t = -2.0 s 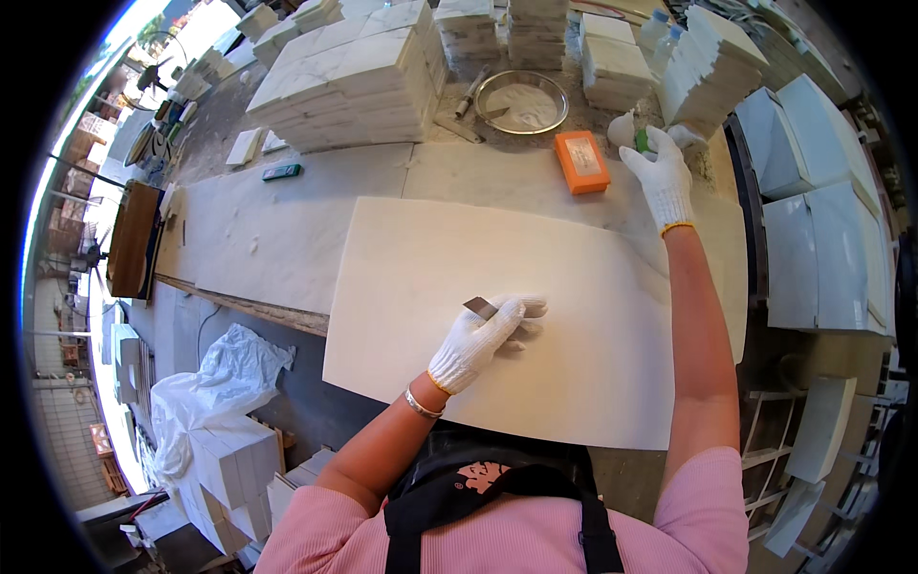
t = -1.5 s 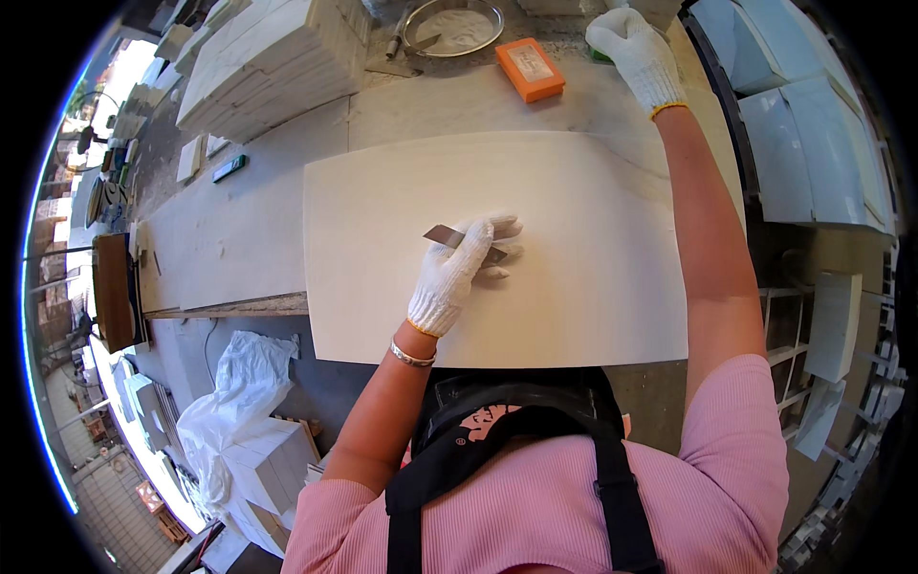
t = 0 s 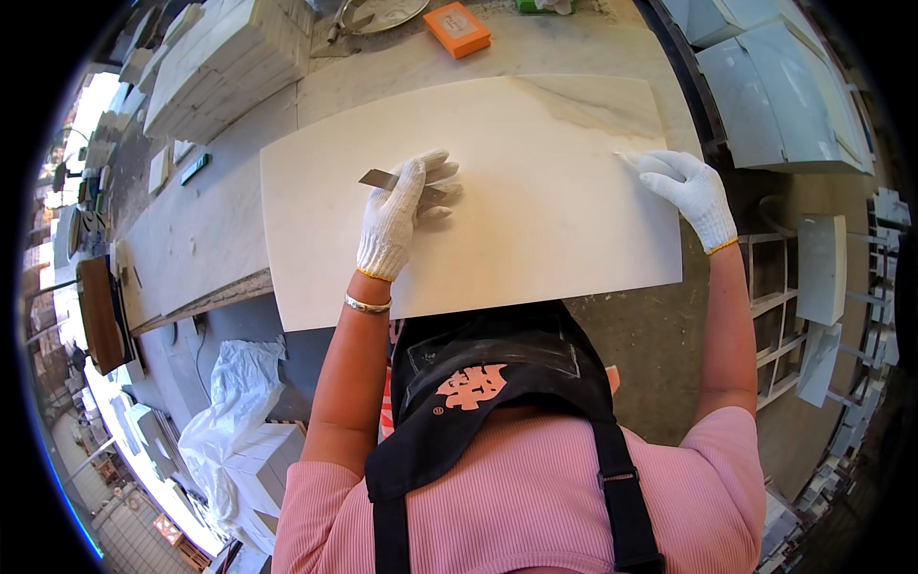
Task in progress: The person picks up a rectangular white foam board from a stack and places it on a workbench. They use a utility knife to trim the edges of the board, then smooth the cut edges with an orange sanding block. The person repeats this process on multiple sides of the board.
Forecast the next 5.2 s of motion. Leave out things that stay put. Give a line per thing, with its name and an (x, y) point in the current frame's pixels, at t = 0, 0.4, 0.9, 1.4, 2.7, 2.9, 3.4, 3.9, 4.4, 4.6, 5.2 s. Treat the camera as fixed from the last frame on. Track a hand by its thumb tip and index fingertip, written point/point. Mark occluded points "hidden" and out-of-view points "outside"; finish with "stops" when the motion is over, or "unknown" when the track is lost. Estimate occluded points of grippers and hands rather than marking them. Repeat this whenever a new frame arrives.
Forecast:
flat metal knife blade: (394, 184) (394, 184) (393, 184) hidden (403, 188) (405, 187) (407, 196) (398, 190) (460, 261) (483, 271) (656, 190)
small white squeeze bottle: (644, 164) (643, 162) (641, 161) hidden (645, 90) (575, 32) outside stops

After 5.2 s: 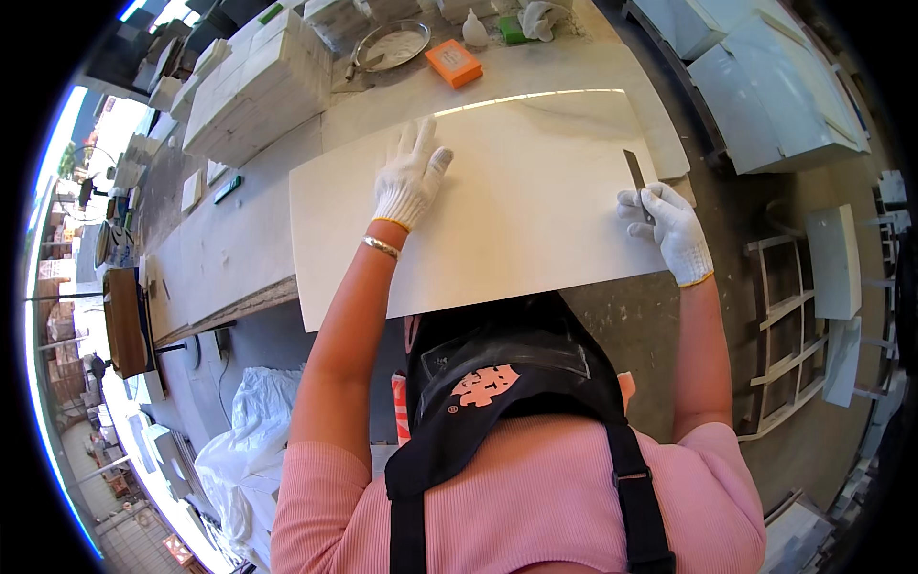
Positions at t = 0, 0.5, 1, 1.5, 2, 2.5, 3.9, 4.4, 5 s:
flat metal knife blade: (640, 185) (621, 118) (620, 117) (503, 60) (435, 49) (435, 50) (650, 160) (633, 164) (631, 159)
right hand: (646, 191)/(635, 197) (629, 121)/(617, 126) (629, 117)/(619, 121) (514, 60)/(510, 57) (432, 47)/(437, 47) (435, 46)/(436, 46) (659, 162)/(655, 157) (642, 167)/(639, 159) (643, 166)/(643, 153)

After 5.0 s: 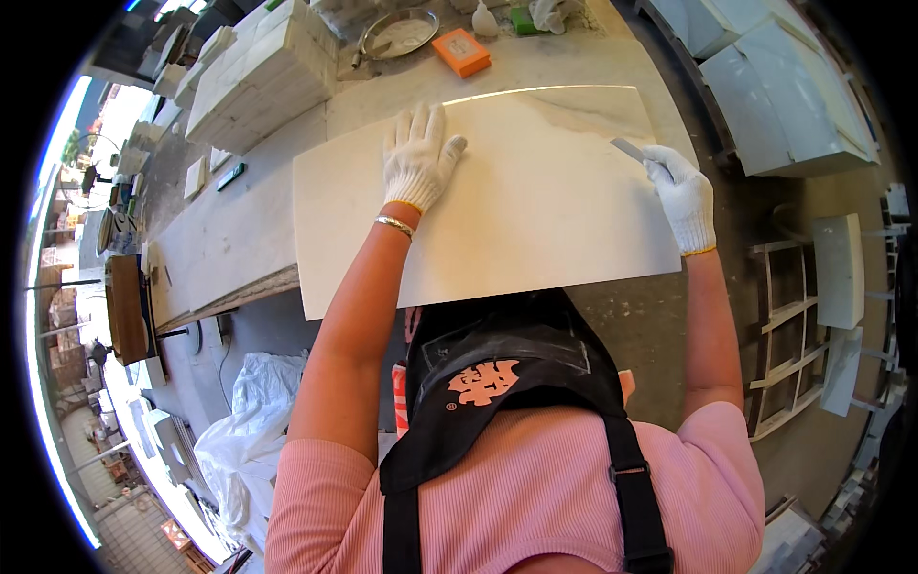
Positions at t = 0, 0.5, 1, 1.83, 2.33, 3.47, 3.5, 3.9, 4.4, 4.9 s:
flat metal knife blade: (638, 156) (688, 179) (667, 186) (647, 181) (631, 164) (630, 173) (631, 176) (631, 163) (635, 171) (629, 166)
left hand: (460, 142)/(435, 108) (599, 162)/(598, 122) (583, 172)/(579, 134) (594, 176)/(589, 133) (474, 122)/(452, 98) stops
right hand: (651, 164)/(651, 151) (690, 194)/(694, 174) (675, 201)/(680, 179) (657, 194)/(659, 188) (637, 173)/(632, 147) (633, 176)/(627, 148) (632, 177)/(627, 149) (633, 164)/(627, 141) (642, 179)/(633, 153) (635, 173)/(621, 146)

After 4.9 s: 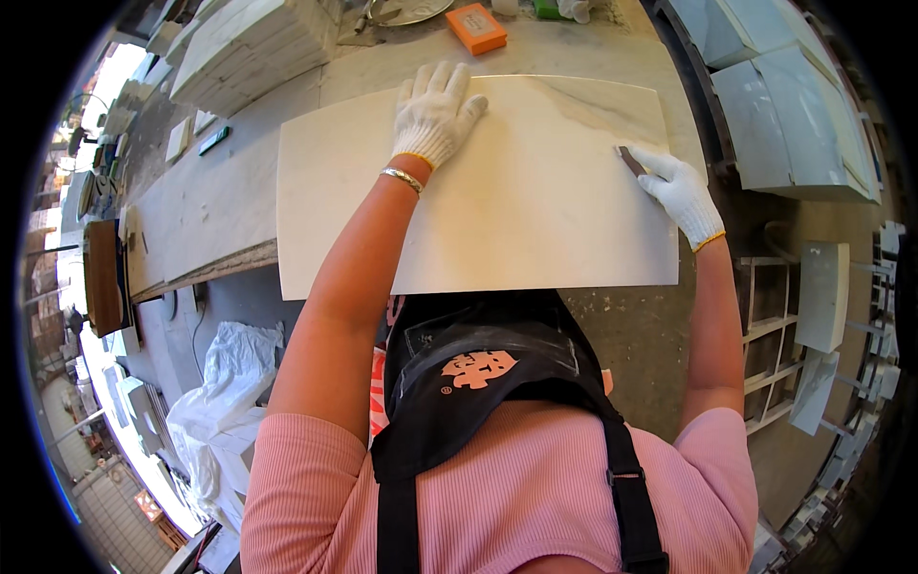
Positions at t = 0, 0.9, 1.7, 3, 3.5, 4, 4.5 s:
flat metal knife blade: (638, 169) (639, 156) (619, 161) (702, 143) (638, 162) (619, 156) (621, 156)
right hand: (644, 177)/(633, 147) (644, 165)/(633, 140) (633, 167)/(620, 141) (694, 136)/(688, 131) (643, 171)/(645, 155) (625, 163)/(625, 148) (625, 159)/(625, 145)

